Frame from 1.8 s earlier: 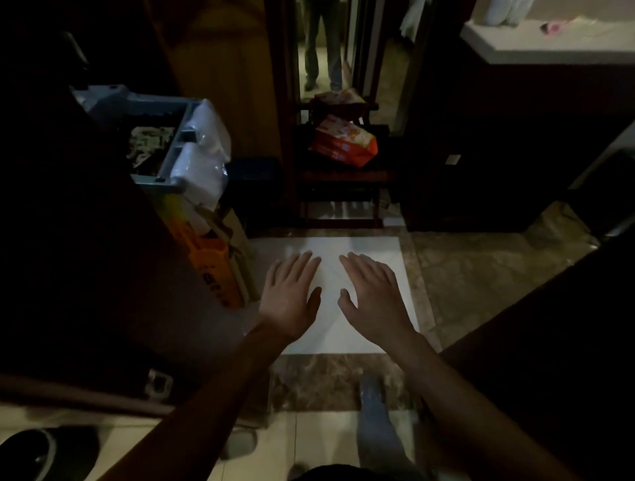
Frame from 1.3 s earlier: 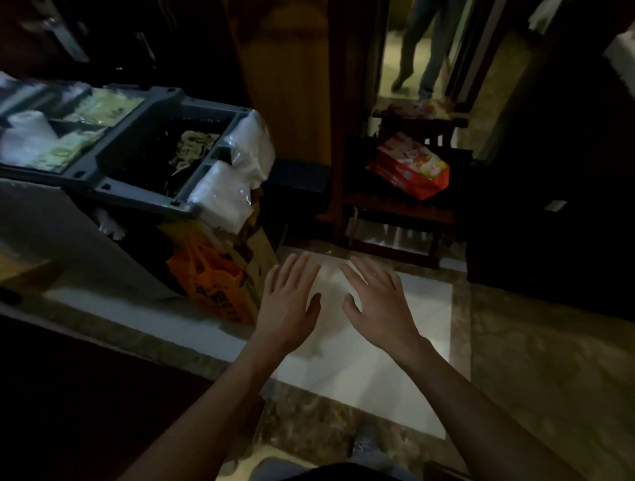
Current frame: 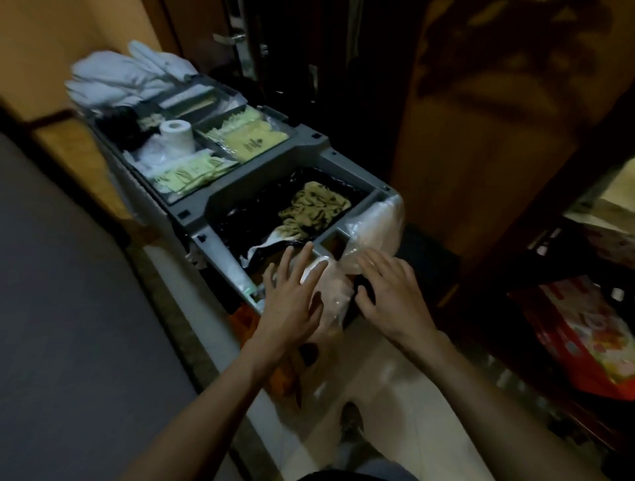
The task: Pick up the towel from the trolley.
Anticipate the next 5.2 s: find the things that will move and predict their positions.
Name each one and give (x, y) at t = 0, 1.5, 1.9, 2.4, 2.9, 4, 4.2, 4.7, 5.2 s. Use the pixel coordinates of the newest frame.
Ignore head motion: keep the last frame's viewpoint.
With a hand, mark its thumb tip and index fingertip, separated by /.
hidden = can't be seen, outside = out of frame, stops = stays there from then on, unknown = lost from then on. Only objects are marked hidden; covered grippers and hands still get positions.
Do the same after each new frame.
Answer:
left hand: (320, 296)/(322, 259) (188, 188)/(191, 172) (170, 181)/(173, 164) (161, 145)/(164, 131) (151, 126)/(158, 113) (153, 100)/(162, 94) stops
right hand: (360, 287)/(357, 255) (202, 188)/(206, 170) (187, 177)/(189, 160) (169, 143)/(174, 130) (158, 125)/(165, 112) (159, 96)/(166, 87) (162, 95)/(169, 88) (165, 93)/(172, 93) (169, 94)/(177, 97)

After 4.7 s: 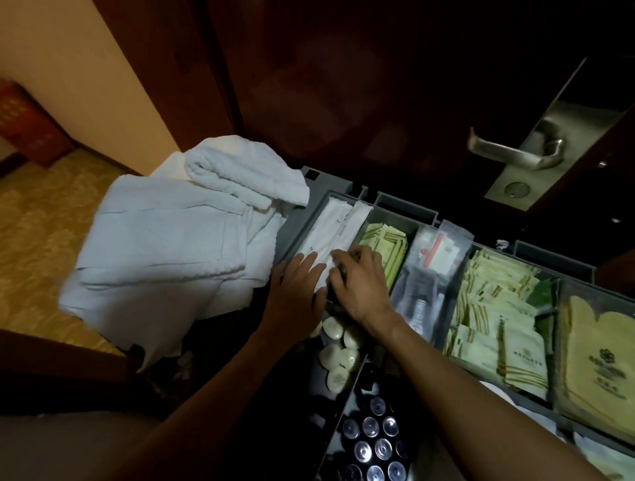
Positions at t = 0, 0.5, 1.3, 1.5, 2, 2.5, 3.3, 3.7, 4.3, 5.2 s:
long white amenity packet: (346, 238) (345, 237) (326, 253) (328, 261) (331, 264) (334, 273) (336, 276) (366, 296) (473, 344) (608, 452)
long yellow-green amenity packet: hidden hidden hidden hidden hidden hidden (367, 253) (401, 291) (536, 358) outside
left hand: (319, 291)/(319, 270) (316, 287)/(316, 267) (319, 260)/(321, 253) (326, 248)/(320, 246) (331, 249)/(332, 246) (333, 256)/(333, 259) (334, 259)/(334, 265) (363, 271)/(366, 280) (473, 320)/(477, 323) (596, 431)/(617, 415)
right hand: (335, 268)/(334, 255) (334, 262)/(337, 255) (337, 270)/(338, 268) (339, 282)/(344, 275) (366, 277)/(359, 274) (357, 273)/(352, 265) (369, 266)/(372, 261) (401, 293)/(391, 287) (550, 378)/(529, 324) outside

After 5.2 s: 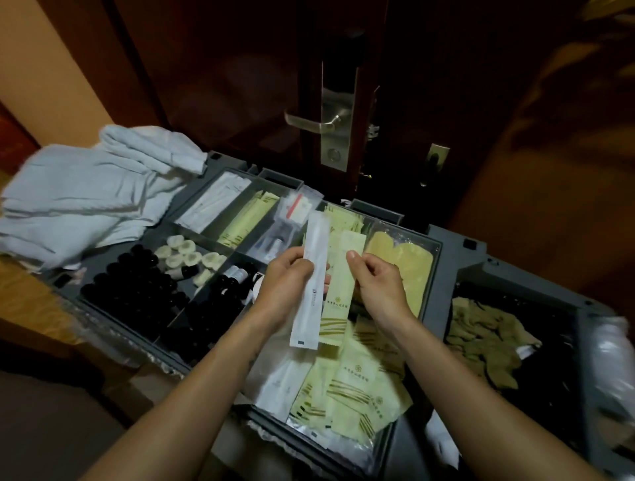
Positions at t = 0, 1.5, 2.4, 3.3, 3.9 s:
long white amenity packet: (312, 280) (454, 378) outside outside hidden
long yellow-green amenity packet: (342, 288) (479, 380) outside outside hidden
left hand: (309, 270)/(323, 261) (455, 364)/(458, 346) outside outside unknown
right hand: (350, 253)/(352, 282) (476, 344)/(467, 355) outside outside unknown

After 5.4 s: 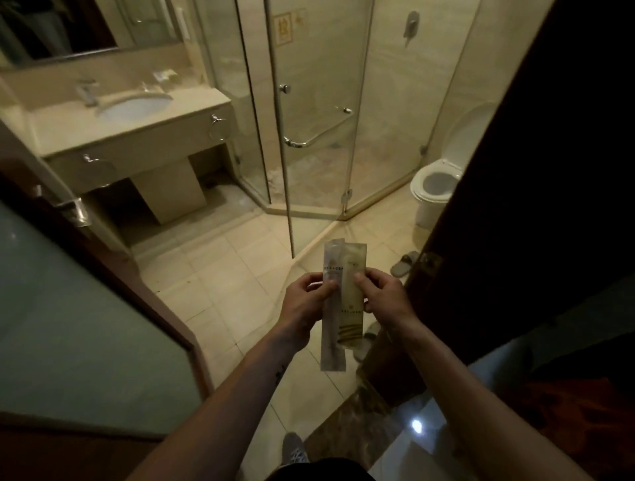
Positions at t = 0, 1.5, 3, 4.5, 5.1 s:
long white amenity packet: (333, 305) (187, 152) (147, 75) (151, 53) (160, 62)
long yellow-green amenity packet: (351, 296) (196, 141) (155, 70) (156, 48) (169, 59)
left hand: (331, 280)/(330, 278) (188, 150)/(179, 141) (144, 74)/(142, 72) (151, 55)/(149, 52) (160, 64)/(158, 63)
right hand: (350, 270)/(342, 270) (200, 139)/(197, 137) (162, 73)/(151, 66) (163, 53)/(156, 46) (174, 63)/(169, 59)

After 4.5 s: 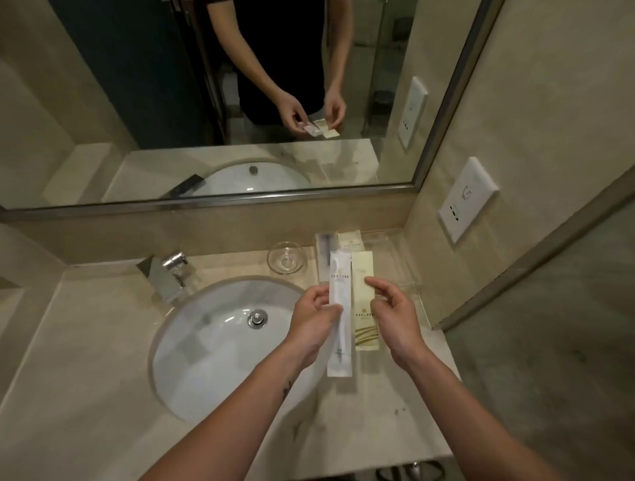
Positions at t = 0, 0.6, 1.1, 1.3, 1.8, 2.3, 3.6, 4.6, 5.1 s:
long white amenity packet: (340, 312) (349, 280) (353, 272) (354, 271) (355, 274) (358, 275) (388, 263) (387, 257) (387, 257)
long yellow-green amenity packet: (364, 300) (373, 268) (369, 260) stops
left hand: (338, 311)/(336, 293) (349, 272)/(346, 260) (353, 264)/(353, 252) (354, 264)/(353, 253) (357, 266)/(355, 254) (358, 266)/(359, 254) (378, 275)/(379, 257) (374, 274)/(377, 255) (365, 280)/(371, 260)
right hand: (375, 308)/(365, 282) (383, 270)/(375, 252) (381, 258)/(374, 245) (381, 261)/(375, 247) (378, 268)/(373, 252) (381, 262)/(374, 251) (395, 261)/(392, 248) (390, 265)/(384, 252) (378, 279)/(380, 260)

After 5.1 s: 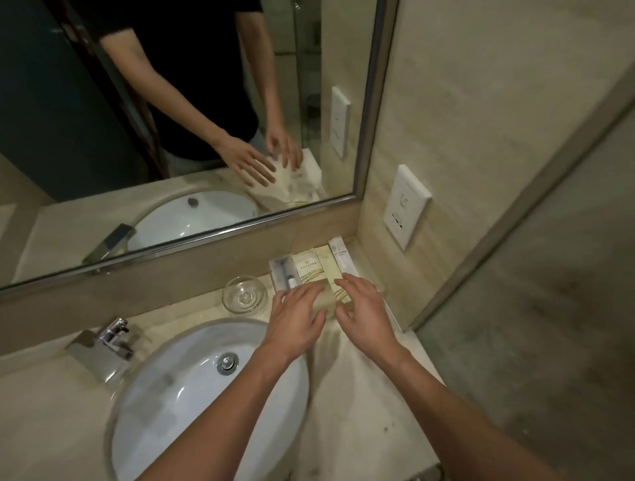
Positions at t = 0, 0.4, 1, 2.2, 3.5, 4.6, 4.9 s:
left hand: (323, 310)/(326, 287) (328, 405)/(342, 372) outside unknown
right hand: (337, 306)/(336, 284) (333, 426)/(344, 387) outside unknown

